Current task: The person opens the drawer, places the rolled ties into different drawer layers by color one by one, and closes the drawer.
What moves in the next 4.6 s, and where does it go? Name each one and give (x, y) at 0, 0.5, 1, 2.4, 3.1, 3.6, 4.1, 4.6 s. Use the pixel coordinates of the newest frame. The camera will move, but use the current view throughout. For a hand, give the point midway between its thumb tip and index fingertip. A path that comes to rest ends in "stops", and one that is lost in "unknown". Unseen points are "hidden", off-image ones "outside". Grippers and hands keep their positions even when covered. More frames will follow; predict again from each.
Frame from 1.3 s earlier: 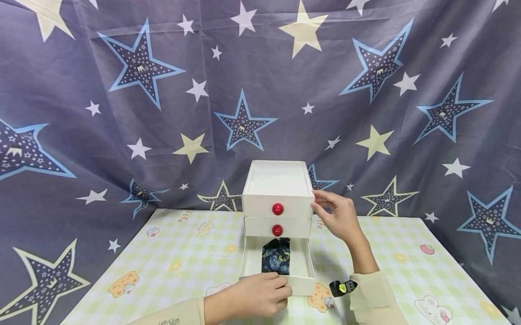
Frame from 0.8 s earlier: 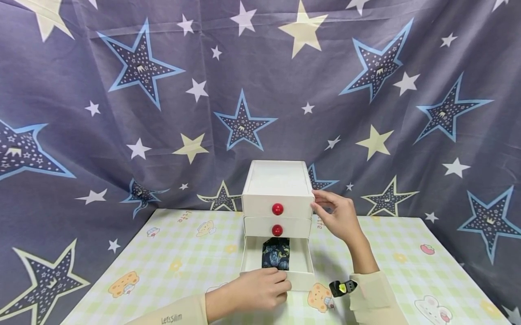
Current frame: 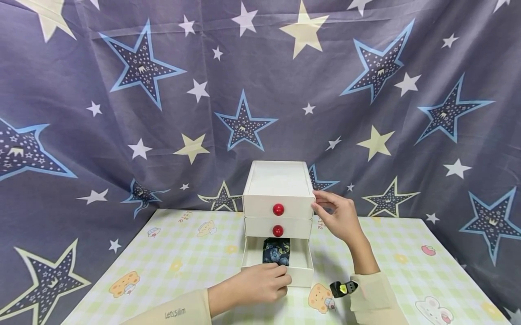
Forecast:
white plastic drawer: (278, 264) (279, 262) (280, 259) (280, 257) (279, 254) (280, 253) stops
left hand: (275, 285) (276, 282) (275, 277) (275, 270) (275, 267) (274, 264) stops

